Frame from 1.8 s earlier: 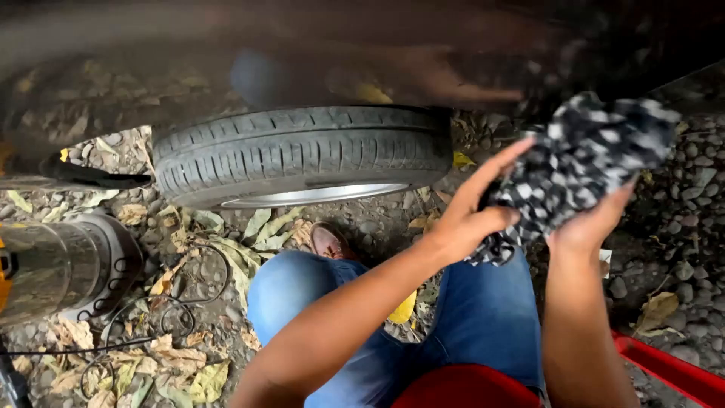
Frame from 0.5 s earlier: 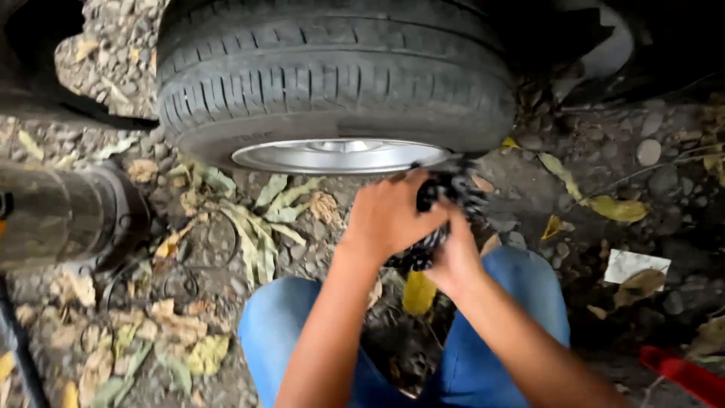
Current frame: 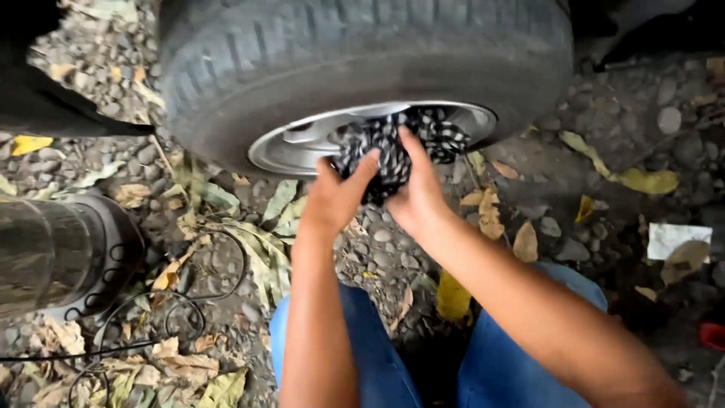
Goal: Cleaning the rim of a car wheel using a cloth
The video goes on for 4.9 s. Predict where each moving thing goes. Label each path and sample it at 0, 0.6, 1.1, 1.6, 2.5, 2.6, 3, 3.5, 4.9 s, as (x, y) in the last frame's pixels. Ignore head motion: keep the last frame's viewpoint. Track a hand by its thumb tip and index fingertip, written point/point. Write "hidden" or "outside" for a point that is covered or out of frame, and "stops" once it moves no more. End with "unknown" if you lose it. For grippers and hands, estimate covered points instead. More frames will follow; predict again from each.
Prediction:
black and white checkered cloth: (393, 147) (400, 151) (423, 147) (391, 152) (360, 165) (351, 167) (392, 161) (383, 166) (375, 166)
left hand: (381, 157)/(339, 162) (380, 136)/(344, 143) (388, 113)/(370, 128) (358, 130)/(342, 146) (314, 151)/(346, 151) (308, 160)/(336, 163) (359, 134)/(393, 140) (364, 151)/(366, 163) (358, 172)/(346, 170)
right hand: (398, 117)/(381, 135) (428, 137)/(407, 153) (426, 130)/(442, 152) (399, 138)/(414, 158) (378, 135)/(387, 116) (367, 130)/(376, 122) (406, 138)/(418, 123) (388, 132)/(401, 126) (374, 141)/(395, 144)

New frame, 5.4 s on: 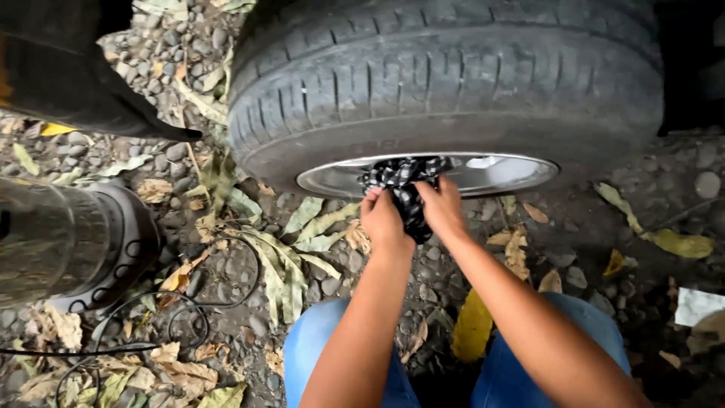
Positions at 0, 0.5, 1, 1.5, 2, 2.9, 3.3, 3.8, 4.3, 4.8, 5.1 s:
black and white checkered cloth: (408, 188) (486, 184) (434, 182) (354, 184) (479, 198) (467, 185) (482, 182) (409, 206) (437, 204) (480, 202) (476, 202)
left hand: (389, 193)/(384, 188) (483, 182)/(472, 173) (398, 188)/(389, 164) (333, 181)/(328, 174) (470, 177)/(472, 191) (473, 189)/(453, 173) (492, 185)/(480, 166) (408, 192)/(387, 200) (439, 182)/(425, 185) (477, 175)/(468, 179) (494, 176)/(476, 183)
right hand: (421, 185)/(426, 186) (500, 162)/(491, 175) (457, 191)/(487, 179) (352, 179)/(367, 179) (490, 183)/(498, 173) (485, 167)/(473, 173) (500, 161)/(485, 175) (407, 183)/(412, 200) (459, 172)/(457, 186) (521, 165)/(513, 165) (503, 169)/(541, 209)

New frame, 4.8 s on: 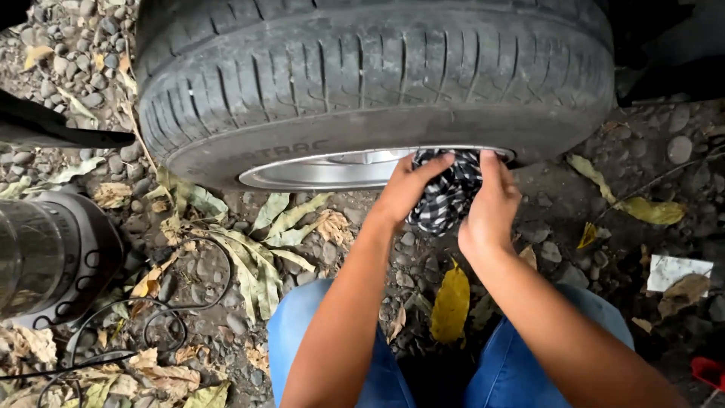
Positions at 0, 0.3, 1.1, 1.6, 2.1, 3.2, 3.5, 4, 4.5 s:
black and white checkered cloth: (446, 190) (445, 190) (465, 193) (456, 180) (388, 181) (351, 178) (367, 177) (397, 173) (354, 174)
left hand: (441, 163)/(435, 166) (460, 162)/(445, 169) (475, 165)/(454, 170) (455, 137)/(449, 146) (375, 154)/(367, 165) (335, 167)/(334, 173) (351, 166)/(336, 173) (395, 157)/(392, 154) (337, 159)/(333, 159)
right hand: (484, 149)/(477, 149) (469, 154)/(513, 192) (485, 163)/(482, 172) (491, 152)/(489, 150) (377, 153)/(384, 153) (338, 175)/(348, 169) (361, 158)/(368, 157) (410, 149)/(410, 145) (344, 159)/(347, 155)

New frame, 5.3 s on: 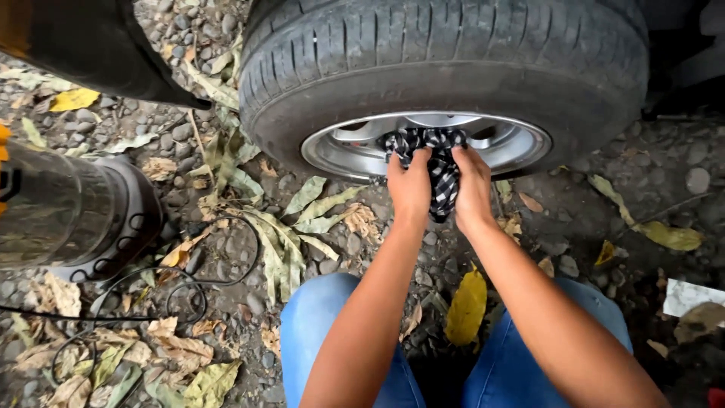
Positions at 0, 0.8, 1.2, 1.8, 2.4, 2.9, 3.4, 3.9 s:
black and white checkered cloth: (436, 164) (374, 154) (364, 163) (395, 151) (389, 156) (376, 152) (379, 140) (347, 151)
left hand: (426, 148)/(420, 146) (375, 147)/(369, 143) (364, 158)/(345, 144) (394, 132)/(369, 132) (378, 132)/(358, 126) (382, 148)/(363, 145) (373, 150)/(361, 128) (347, 168)/(323, 160)
right hand: (455, 146)/(447, 146) (378, 170)/(382, 144) (367, 166)/(364, 164) (409, 148)/(408, 127) (399, 153)/(400, 150) (382, 161)/(390, 165) (373, 178)/(375, 154) (354, 178)/(358, 161)

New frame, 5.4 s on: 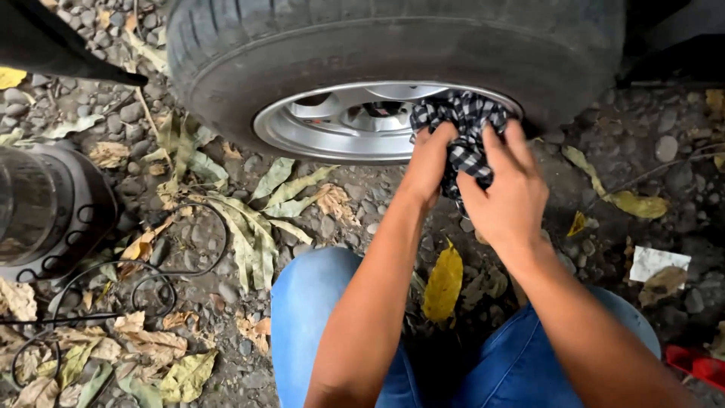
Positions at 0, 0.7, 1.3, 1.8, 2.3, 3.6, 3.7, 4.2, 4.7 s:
black and white checkered cloth: (464, 138) (386, 135) (322, 141) (426, 137) (486, 137) (443, 170) (436, 170) (380, 171) (328, 157)
left hand: (460, 130)/(463, 134) (366, 124)/(368, 121) (290, 121)/(299, 131) (417, 102)/(402, 104) (515, 127)/(482, 127) (439, 150)/(412, 159) (424, 151)/(404, 161) (367, 155)/(352, 161) (307, 144)/(290, 144)
right hand: (464, 168)/(488, 128) (363, 159)/(403, 121) (320, 161)/(333, 132) (451, 134)/(448, 129) (522, 144)/(515, 146) (453, 153)/(471, 168) (438, 152)/(447, 163) (383, 161)/(392, 166) (335, 151)/(341, 156)

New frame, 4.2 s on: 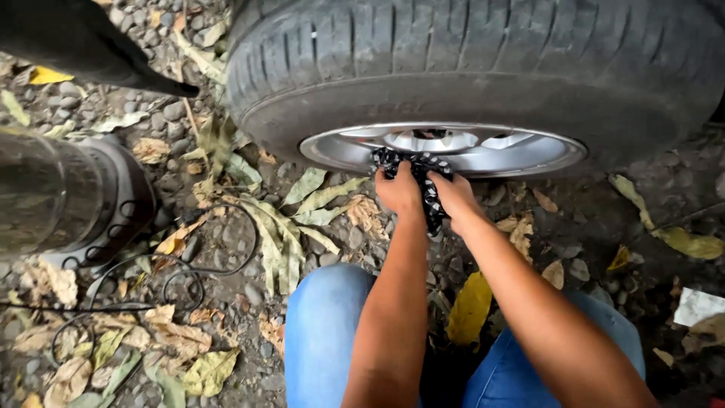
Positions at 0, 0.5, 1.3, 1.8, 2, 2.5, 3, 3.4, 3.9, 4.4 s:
black and white checkered cloth: (419, 178) (372, 161) (406, 148) (487, 129) (506, 130) (542, 153) (493, 181) (436, 176) (393, 140) (527, 150)
left hand: (407, 161)/(390, 165) (352, 146)/(335, 145) (417, 146)/(403, 136) (517, 159)/(520, 136) (541, 153)/(543, 133) (566, 169)/(557, 147) (480, 154)/(466, 150) (408, 151)/(395, 153) (398, 137)/(381, 132) (557, 157)/(545, 150)
right hand: (425, 169)/(432, 175) (379, 155)/(384, 161) (422, 152)/(417, 157) (476, 182)/(468, 184) (502, 186)/(491, 188) (548, 192)/(535, 198) (499, 180)/(506, 189) (428, 168)/(445, 169) (435, 152)/(431, 160) (557, 167)/(537, 176)

